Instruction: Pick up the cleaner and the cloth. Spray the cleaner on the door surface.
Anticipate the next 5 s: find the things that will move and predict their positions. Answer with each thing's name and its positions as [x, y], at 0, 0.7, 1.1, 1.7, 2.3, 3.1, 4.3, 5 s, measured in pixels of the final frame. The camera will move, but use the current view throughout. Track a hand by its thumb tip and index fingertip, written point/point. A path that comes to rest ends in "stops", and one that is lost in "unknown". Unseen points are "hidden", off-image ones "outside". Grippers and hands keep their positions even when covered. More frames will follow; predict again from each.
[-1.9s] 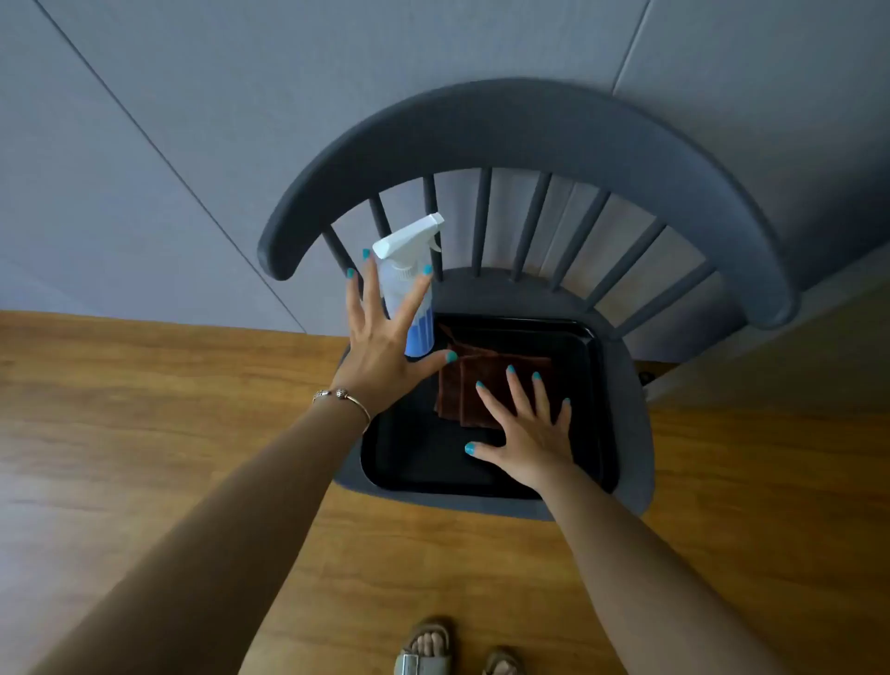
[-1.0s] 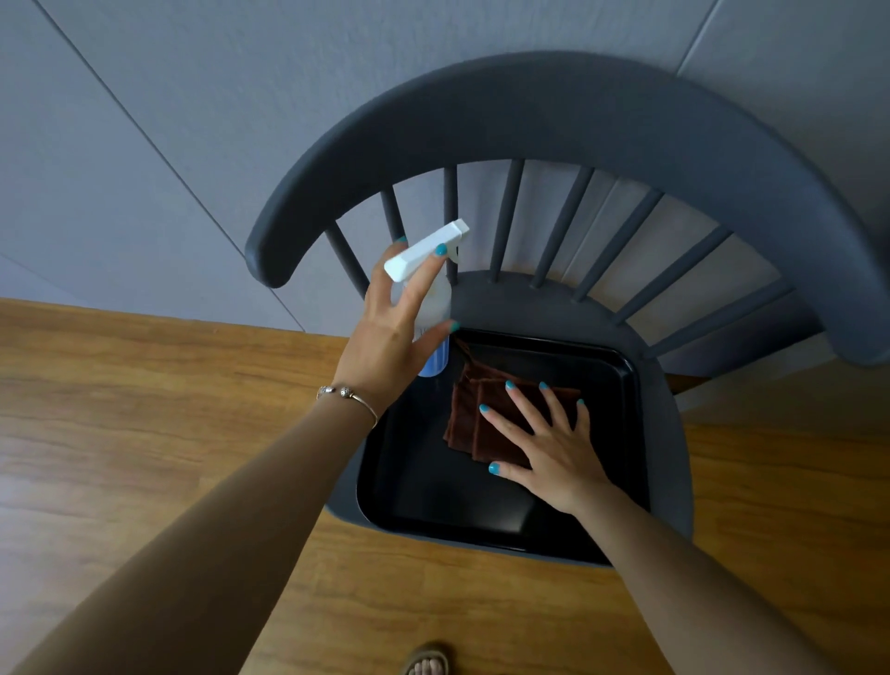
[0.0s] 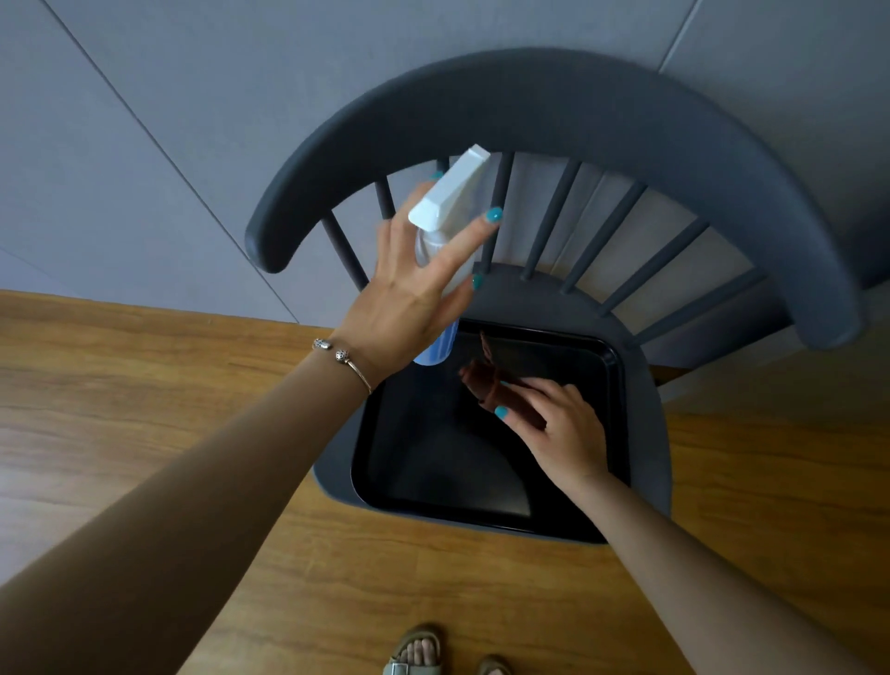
brown cloth: [498, 391] [808, 336] hidden hidden hidden hidden hidden hidden
right hand: [505, 408]/[507, 389] outside/[788, 330] unknown

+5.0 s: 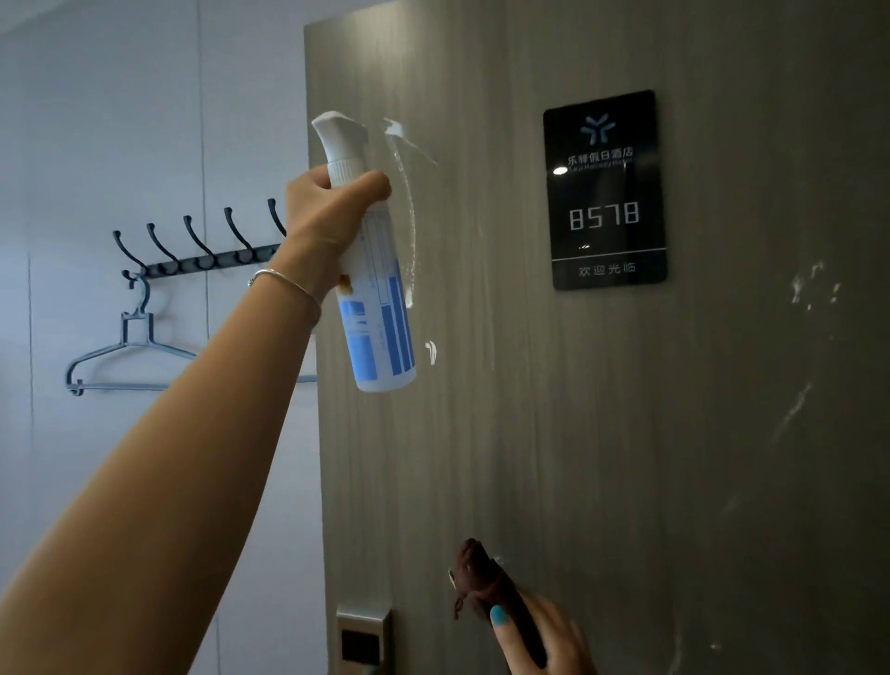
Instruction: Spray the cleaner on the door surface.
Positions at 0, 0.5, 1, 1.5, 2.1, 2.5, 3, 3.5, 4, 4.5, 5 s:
spray bottle with blue label: hidden hidden hidden hidden hidden hidden [389, 526] [399, 650] outside outside outside

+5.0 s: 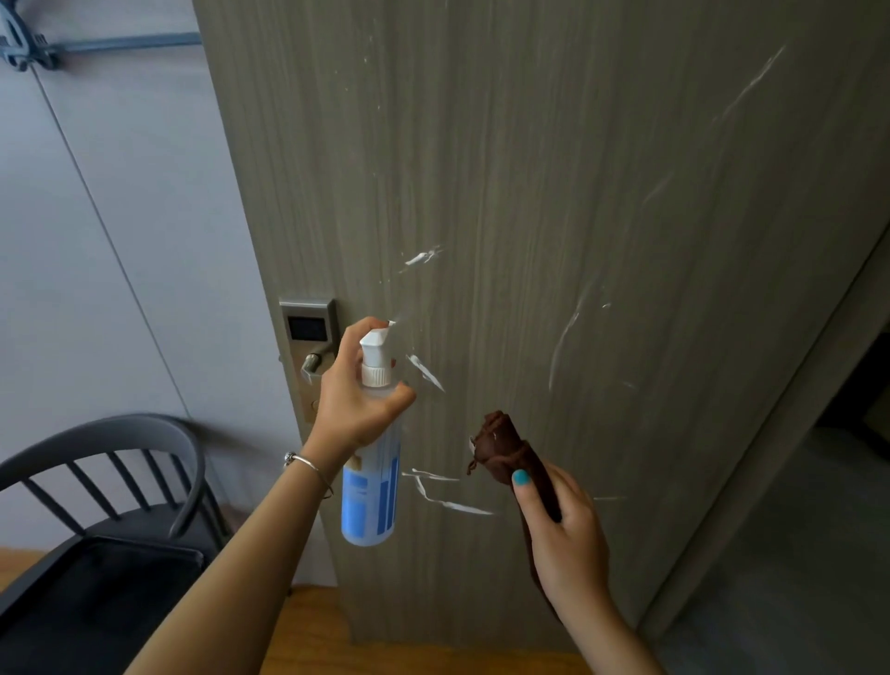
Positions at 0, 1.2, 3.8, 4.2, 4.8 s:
spray bottle with blue label: [373, 443] [393, 554] [478, 653] [515, 637] [574, 606]
brown cloth: [512, 459] [525, 520] hidden hidden [617, 643]
left hand: [408, 385]/[387, 327] [425, 499]/[394, 439] [497, 616]/[494, 588] [535, 607]/[533, 576] [600, 582]/[599, 554]
right hand: [524, 479]/[517, 459] [541, 544]/[532, 521] unknown

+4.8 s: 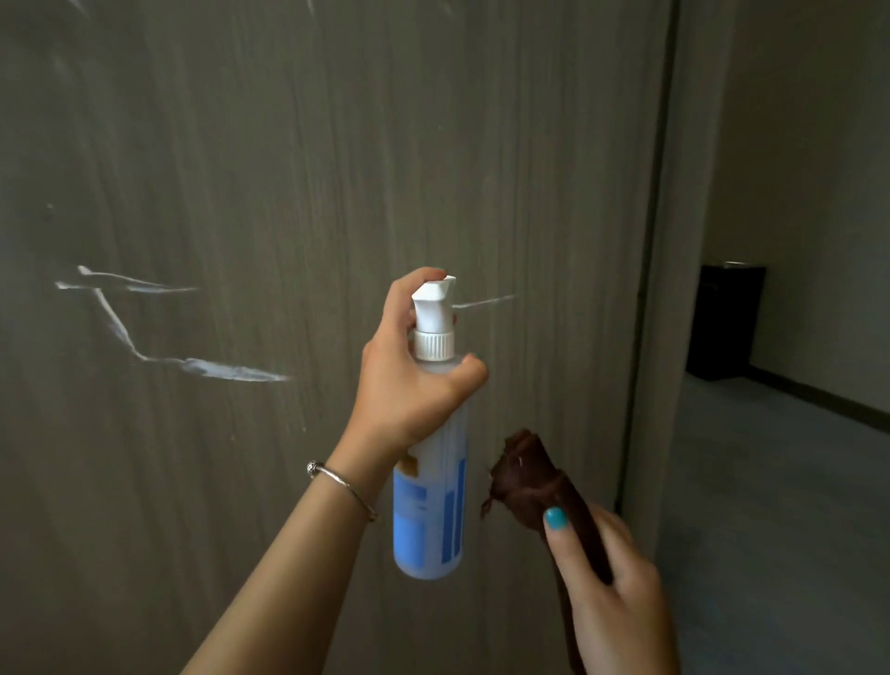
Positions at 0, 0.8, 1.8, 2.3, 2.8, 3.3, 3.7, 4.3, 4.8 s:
spray bottle with blue label: [431, 431] [426, 427] [423, 223] outside outside outside outside outside outside
brown cloth: [540, 494] [531, 396] [561, 249] outside outside outside outside outside outside
left hand: [472, 358]/[453, 280] [471, 345]/[452, 274] [470, 132]/[449, 35] outside outside outside outside outside outside
right hand: [547, 525]/[537, 505] [550, 409]/[534, 404] [578, 259]/[558, 264] outside outside outside outside outside outside

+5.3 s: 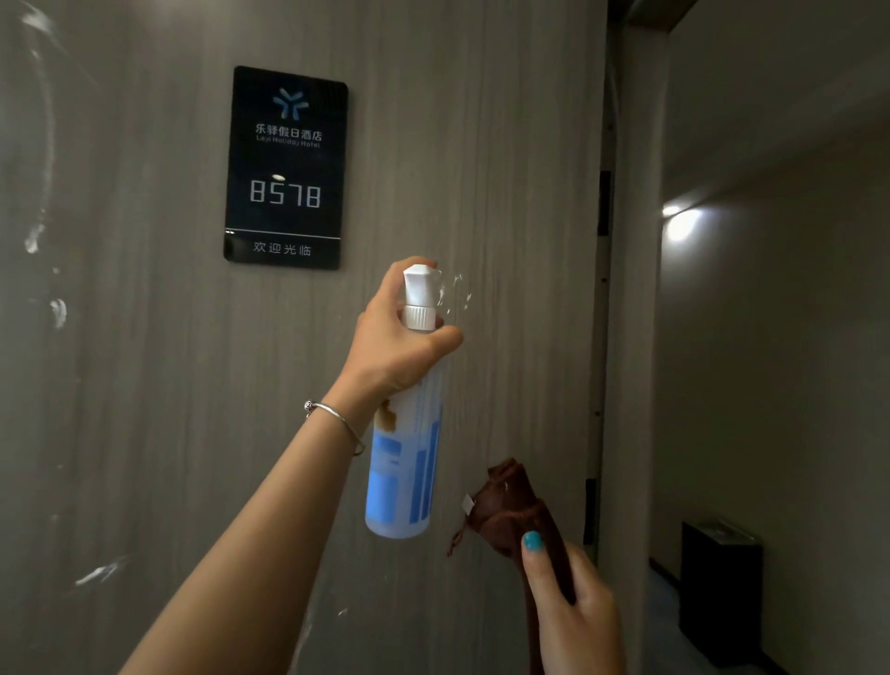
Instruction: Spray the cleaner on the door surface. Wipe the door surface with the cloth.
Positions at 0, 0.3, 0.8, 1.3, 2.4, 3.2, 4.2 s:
spray bottle with blue label: [409, 404] [375, 420] [58, 455] outside outside outside outside
brown cloth: [517, 518] [492, 516] [241, 486] [120, 355] [44, 232] [39, 250] [49, 223]
left hand: [451, 331]/[440, 274] [412, 333]/[395, 271] [112, 324]/[92, 257] outside outside outside outside
right hand: [527, 539]/[529, 532] [493, 529]/[499, 534] [240, 504]/[249, 499] [114, 339]/[137, 357] [1, 242]/[32, 203] outside/[30, 228] [2, 236]/[21, 193]

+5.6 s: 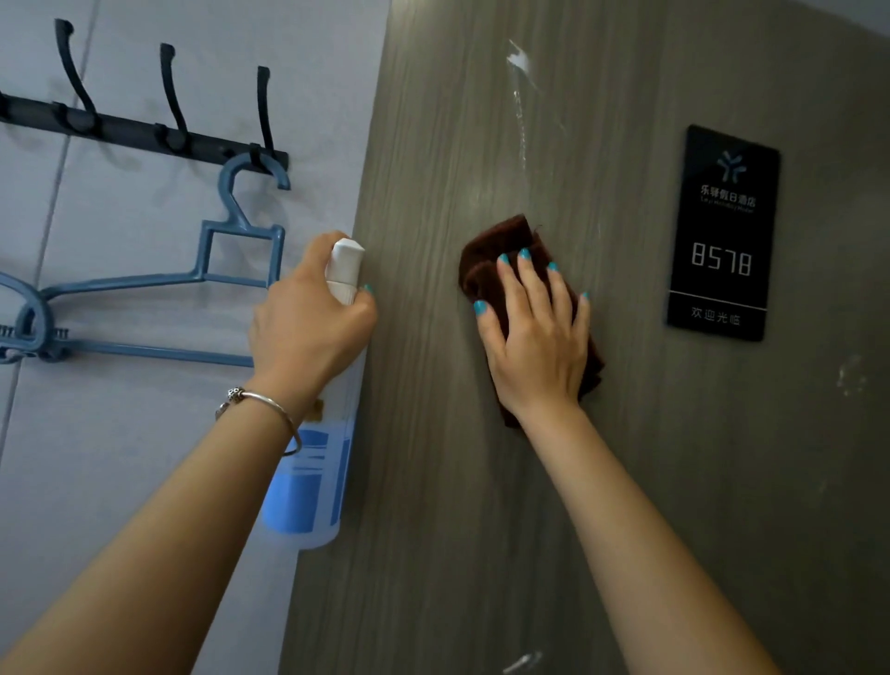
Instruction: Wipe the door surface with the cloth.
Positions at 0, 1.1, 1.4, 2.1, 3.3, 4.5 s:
spray bottle with blue label: [323, 398] [320, 400] [320, 400] [320, 401] [323, 406] [348, 284]
brown cloth: [528, 313] [534, 319] [528, 383] [531, 351] [527, 409] [545, 132]
left hand: [367, 283]/[350, 246] [367, 284]/[350, 246] [366, 284]/[349, 248] [365, 284]/[349, 245] [365, 285]/[351, 249] [386, 158]/[373, 122]
right hand: [482, 302]/[504, 263] [494, 300]/[503, 258] [489, 362]/[493, 322] [494, 329]/[501, 289] [486, 384]/[491, 340] [506, 105]/[509, 64]

